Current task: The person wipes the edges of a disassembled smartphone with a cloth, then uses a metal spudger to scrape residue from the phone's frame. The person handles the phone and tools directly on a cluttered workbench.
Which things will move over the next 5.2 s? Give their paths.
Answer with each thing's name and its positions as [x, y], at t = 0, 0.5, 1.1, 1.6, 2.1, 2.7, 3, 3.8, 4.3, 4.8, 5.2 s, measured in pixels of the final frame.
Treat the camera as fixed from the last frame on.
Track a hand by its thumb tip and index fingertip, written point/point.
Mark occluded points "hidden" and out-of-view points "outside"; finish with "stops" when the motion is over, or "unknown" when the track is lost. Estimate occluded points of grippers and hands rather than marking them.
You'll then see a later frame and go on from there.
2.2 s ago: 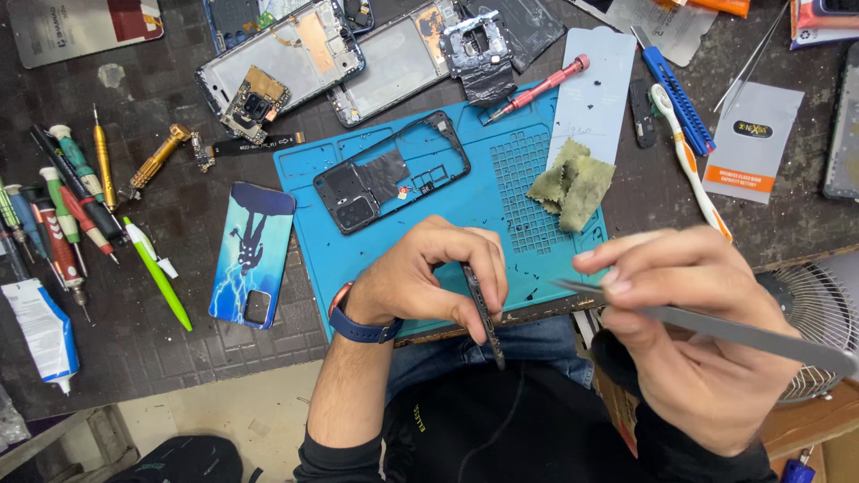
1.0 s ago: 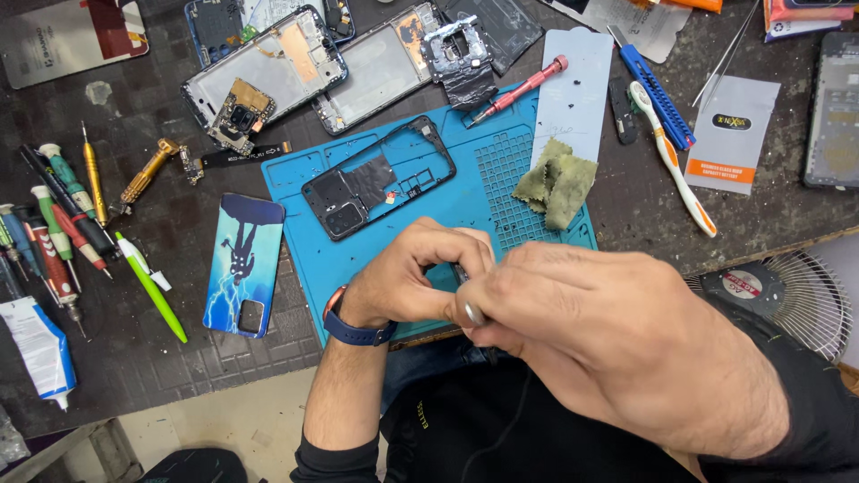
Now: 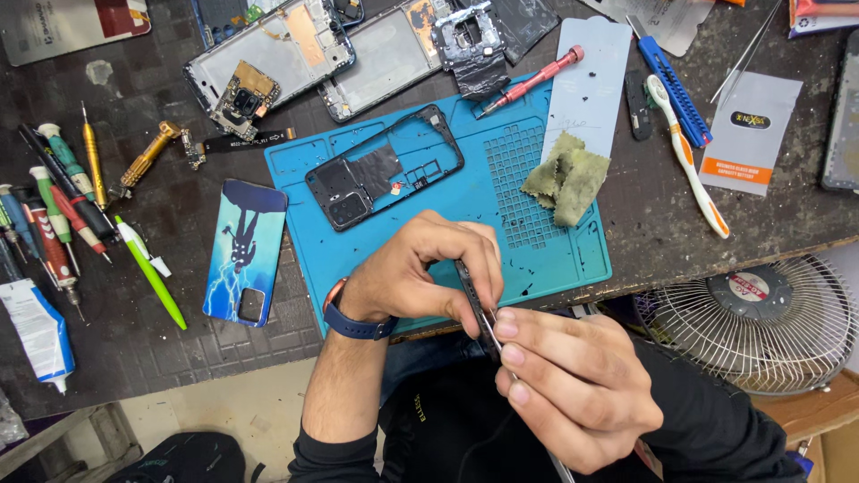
long metal tweezers (spudger): [529, 409] [583, 380] [603, 350] [662, 357] [612, 359] [520, 382] [527, 417] [538, 409] [611, 390] [663, 379] [647, 376]
right hand: [500, 355]/[525, 379] [517, 351]/[556, 354] [534, 336]/[571, 329] [541, 344]/[549, 328] [505, 343]/[514, 321] [492, 356]/[471, 331] [490, 357]/[492, 350] [491, 364]/[511, 363] [513, 330]/[540, 326] [542, 342]/[552, 326] [523, 336]/[540, 321]

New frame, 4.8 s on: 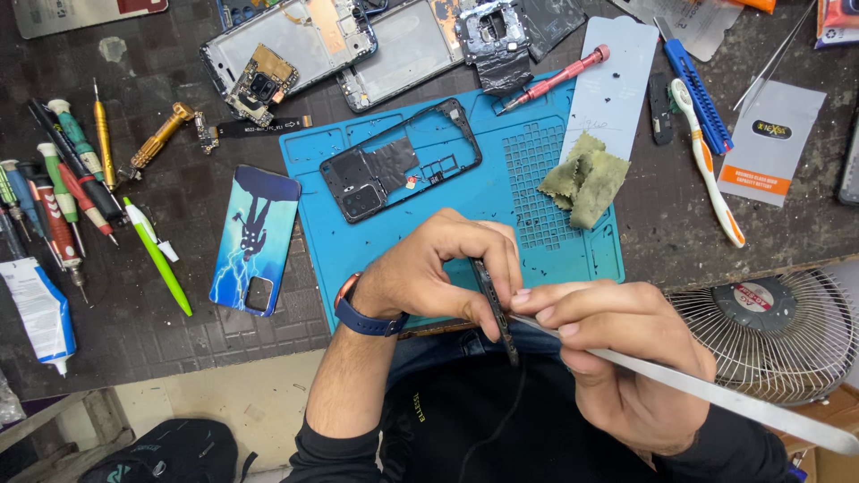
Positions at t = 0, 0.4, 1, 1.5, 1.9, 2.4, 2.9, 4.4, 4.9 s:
long metal tweezers (spudger): [685, 384] [669, 380] [640, 405] [649, 298] [669, 293] [686, 387] [665, 363] [664, 357] [611, 401]
right hand: [560, 341]/[571, 325] [540, 334]/[559, 319] [540, 345]/[564, 331] [549, 312]/[562, 304] [562, 316]/[576, 292] [575, 351]/[575, 330] [553, 339]/[565, 320] [544, 345]/[554, 321] [515, 348]/[531, 328]

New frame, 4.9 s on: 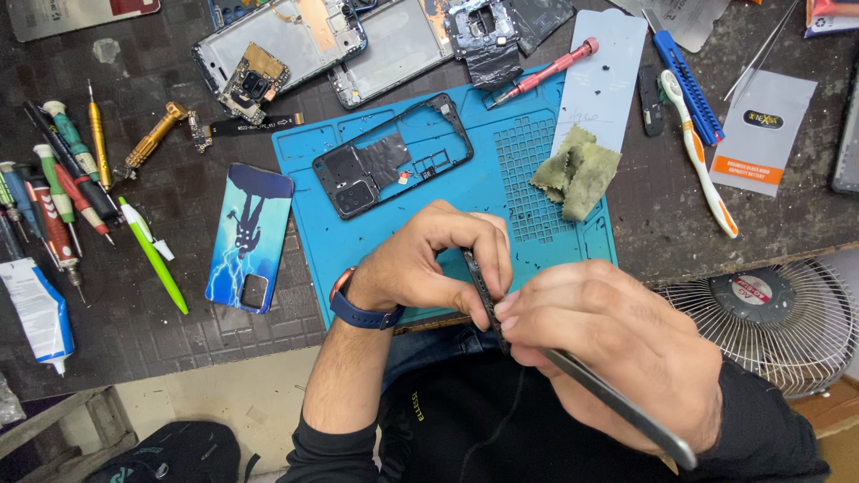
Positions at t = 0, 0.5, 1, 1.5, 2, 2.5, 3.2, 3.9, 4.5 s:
black disassembled smartphone: [485, 298] [485, 292] [484, 292] [487, 299] [445, 303] [465, 297] [473, 307] [476, 310] [465, 284]
long metal tweezers (spudger): [600, 390] [535, 408] [540, 405] [723, 286] [619, 280] [593, 260] [663, 347] [620, 359] [511, 341]
left hand: [487, 331]/[486, 294] [488, 326]/[484, 290] [490, 325]/[483, 288] [488, 331]/[480, 291] [429, 330]/[443, 292] [462, 332]/[461, 288] [472, 343]/[474, 302] [474, 344]/[476, 303] [471, 329]/[474, 297]
right hand: [506, 340]/[520, 319] [500, 352]/[514, 356] [500, 343]/[527, 359] [619, 253]/[651, 241] [559, 247]/[570, 242] [550, 244]/[553, 233] [556, 339]/[563, 317] [510, 341]/[523, 317] [498, 334]/[474, 309]

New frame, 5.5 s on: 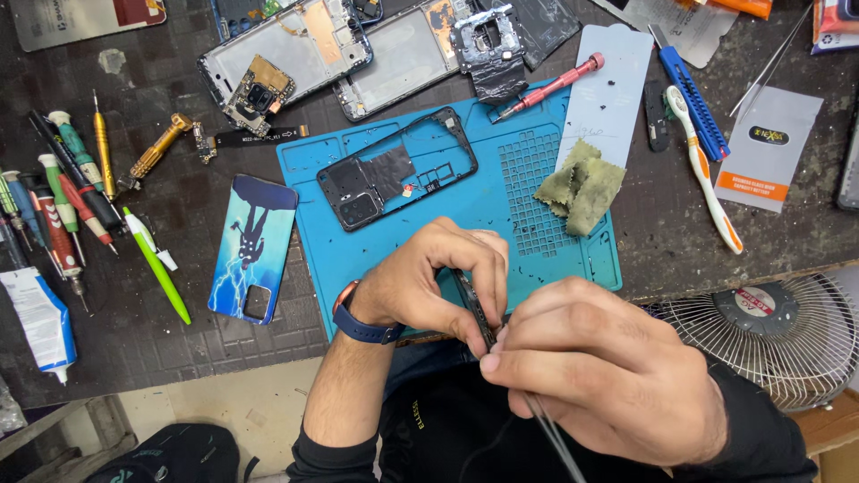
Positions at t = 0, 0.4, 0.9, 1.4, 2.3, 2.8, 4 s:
long metal tweezers (spudger): [544, 419] [547, 417] [547, 429] [537, 407] [616, 388] [612, 225] [637, 373]
right hand: [504, 393]/[498, 360] [531, 390]/[509, 367] [513, 384]/[522, 379] [501, 366]/[535, 386] [525, 359]/[578, 354] [566, 250]/[575, 237] [522, 358]/[544, 328]

